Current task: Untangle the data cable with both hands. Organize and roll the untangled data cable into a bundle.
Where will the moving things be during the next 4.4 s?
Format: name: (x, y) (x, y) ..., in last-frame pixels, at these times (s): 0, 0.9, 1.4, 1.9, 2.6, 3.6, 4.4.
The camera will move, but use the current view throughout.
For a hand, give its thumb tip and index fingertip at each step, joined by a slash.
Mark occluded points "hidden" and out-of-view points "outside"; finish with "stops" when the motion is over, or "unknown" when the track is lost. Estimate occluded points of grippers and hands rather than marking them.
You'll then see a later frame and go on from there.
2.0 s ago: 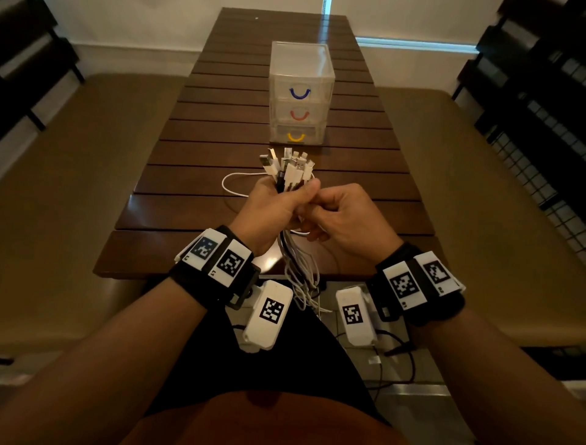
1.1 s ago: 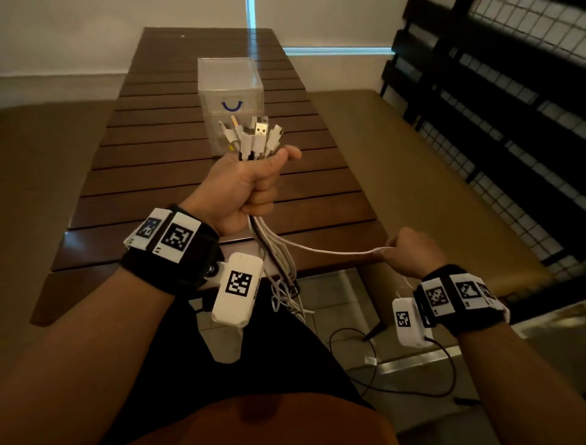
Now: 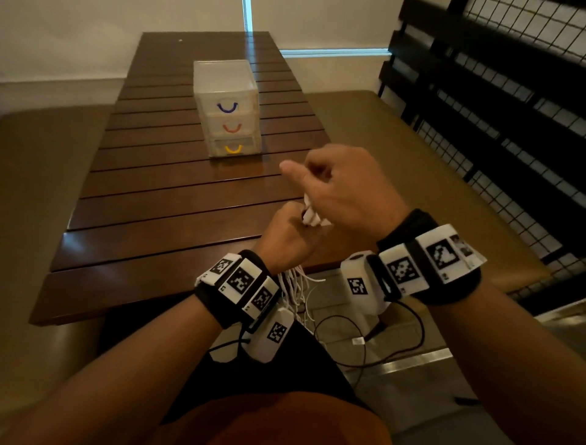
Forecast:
bundle of white and black data cables: (302, 240) (281, 194) (263, 213) (302, 202) (349, 160) (363, 222) (388, 268)
left hand: (328, 220)/(328, 231) (304, 149)/(291, 171) (262, 135)/(255, 172) (313, 204)/(311, 194) (343, 124)/(328, 145) (372, 202)/(346, 209) (400, 253)/(379, 256)
right hand: (284, 162)/(305, 187) (270, 217)/(265, 212) (296, 263)/(320, 269) (310, 203)/(319, 232) (340, 226)/(364, 244) (370, 256)/(366, 225) (376, 311)/(389, 269)

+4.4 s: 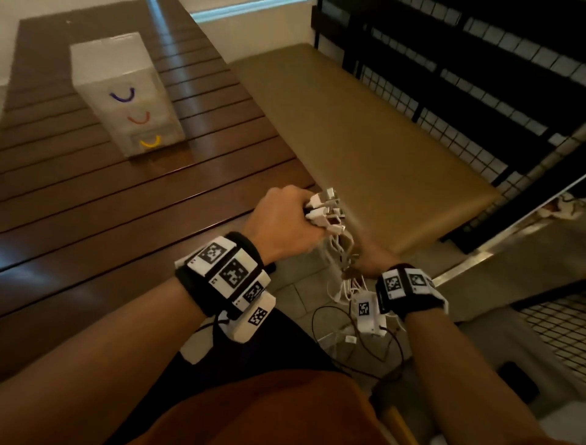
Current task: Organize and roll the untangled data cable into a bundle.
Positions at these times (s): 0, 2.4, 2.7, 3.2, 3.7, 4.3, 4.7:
bundle of white and black data cables: (335, 234) (77, 259) (86, 254) (95, 252) (99, 218) (98, 208) (77, 190)
left hand: (335, 219)/(315, 227) (34, 217)/(48, 211) (53, 209)/(92, 201) (65, 211)/(74, 205) (90, 205)/(97, 212) (110, 215)/(104, 232) (115, 216)/(105, 201)
right hand: (337, 277)/(344, 231) outside/(12, 228) (9, 211)/(36, 222) (13, 210)/(39, 222) (81, 200)/(34, 159) (103, 206)/(116, 207) (53, 168)/(89, 187)

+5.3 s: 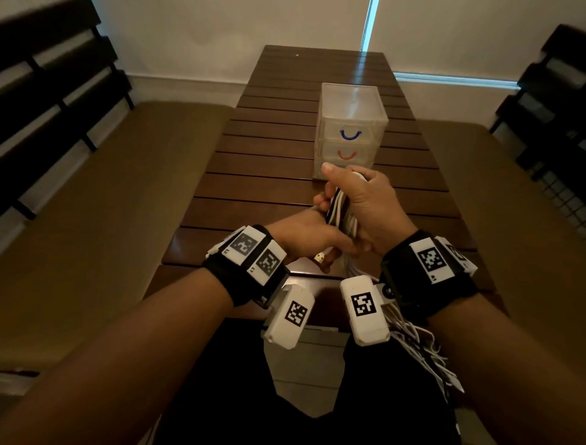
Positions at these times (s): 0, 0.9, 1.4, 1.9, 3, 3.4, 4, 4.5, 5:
bundle of white and black data cables: (341, 220) (345, 230) (354, 214) (289, 202) (317, 216) (323, 219) (338, 222) (349, 233) (344, 243)
left hand: (358, 249)/(354, 251) (351, 258)/(358, 238) (368, 233)/(375, 237) (291, 165)/(308, 179) (333, 244)/(339, 245) (343, 257)/(341, 250) (365, 260)/(367, 234) (364, 279)/(359, 279) (370, 262)/(369, 251)
right hand: (324, 166)/(331, 186) (363, 132)/(358, 184) (357, 124)/(352, 174) (327, 258)/(344, 258) (310, 209)/(325, 207) (307, 210)/(328, 199) (303, 197)/(320, 198) (328, 162)/(335, 189) (345, 153)/(342, 182)

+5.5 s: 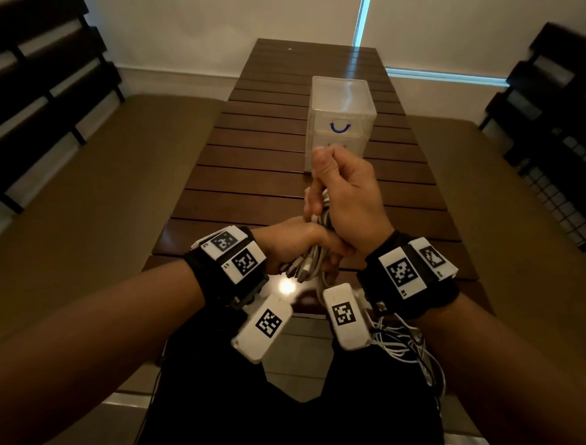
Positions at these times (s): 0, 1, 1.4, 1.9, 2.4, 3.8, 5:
bundle of white and black data cables: (319, 234) (281, 201) (298, 224) (300, 227) (297, 227) (318, 235) (305, 215)
left hand: (346, 255)/(338, 259) (308, 186)/(293, 213) (331, 236)/(322, 241) (315, 261)/(322, 251) (318, 245)/(316, 242) (338, 264)/(343, 262) (338, 226)/(336, 234)
right hand: (316, 148)/(312, 175) (302, 238)/(296, 227) (305, 229)/(308, 213) (304, 233)/(327, 209) (305, 212)/(305, 187) (298, 181)/(297, 178) (328, 143)/(301, 146)

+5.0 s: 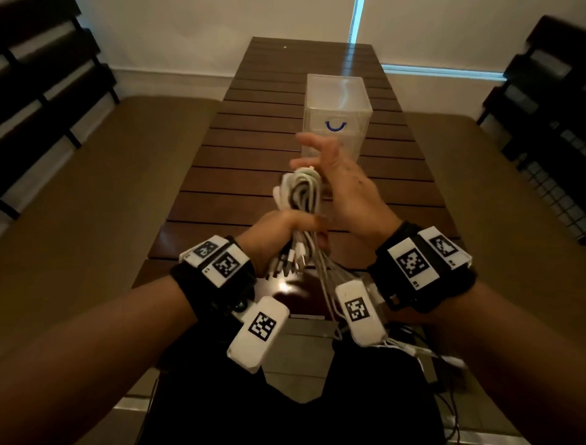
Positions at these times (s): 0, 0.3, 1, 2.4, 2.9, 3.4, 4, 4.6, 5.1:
bundle of white and black data cables: (300, 216) (263, 195) (274, 208) (289, 208) (294, 225) (301, 216) (300, 217) (305, 208) (314, 206)
left hand: (335, 227)/(333, 234) (283, 170)/(288, 183) (297, 186)/(293, 206) (316, 232)/(319, 223) (318, 240)/(321, 244) (305, 216)/(320, 198) (328, 236)/(299, 203) (322, 238)/(342, 209) (324, 226)/(339, 218)
right hand: (322, 142)/(295, 146) (286, 249)/(284, 243) (288, 198)/(288, 195) (300, 166)/(299, 144) (283, 217)/(310, 146) (272, 203)/(289, 171) (274, 203)/(292, 186) (281, 187)/(297, 165) (287, 178)/(305, 159)

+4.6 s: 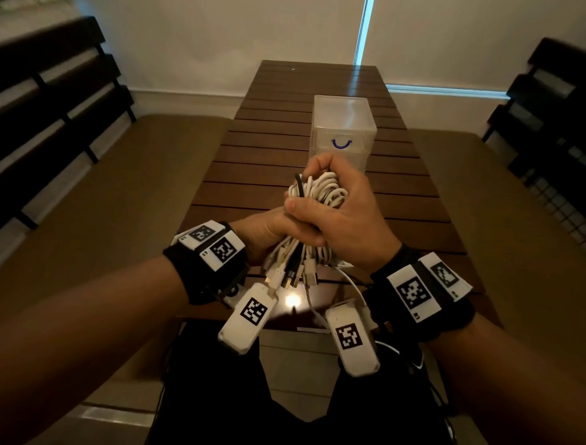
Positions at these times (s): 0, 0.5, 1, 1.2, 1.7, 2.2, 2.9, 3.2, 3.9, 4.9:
bundle of white and black data cables: (311, 222) (320, 221) (326, 235) (326, 237) (305, 226) (274, 198) (255, 212) (261, 213) (288, 228) (299, 252)
left hand: (327, 251)/(346, 223) (330, 240)/(344, 232) (353, 224)/(361, 212) (349, 232)/(352, 224) (336, 236)/(344, 225) (299, 187)/(300, 191) (279, 209)/(283, 214) (285, 214)/(287, 218) (309, 229)/(330, 232) (337, 257)/(344, 269)
right hand: (289, 202)/(304, 181) (295, 193)/(312, 176) (293, 159)/(321, 191) (307, 154)/(325, 193) (306, 138)/(297, 160) (282, 250)/(274, 225) (293, 242)/(285, 210) (297, 245)/(309, 240) (310, 216)/(302, 191) (275, 251)/(267, 172)

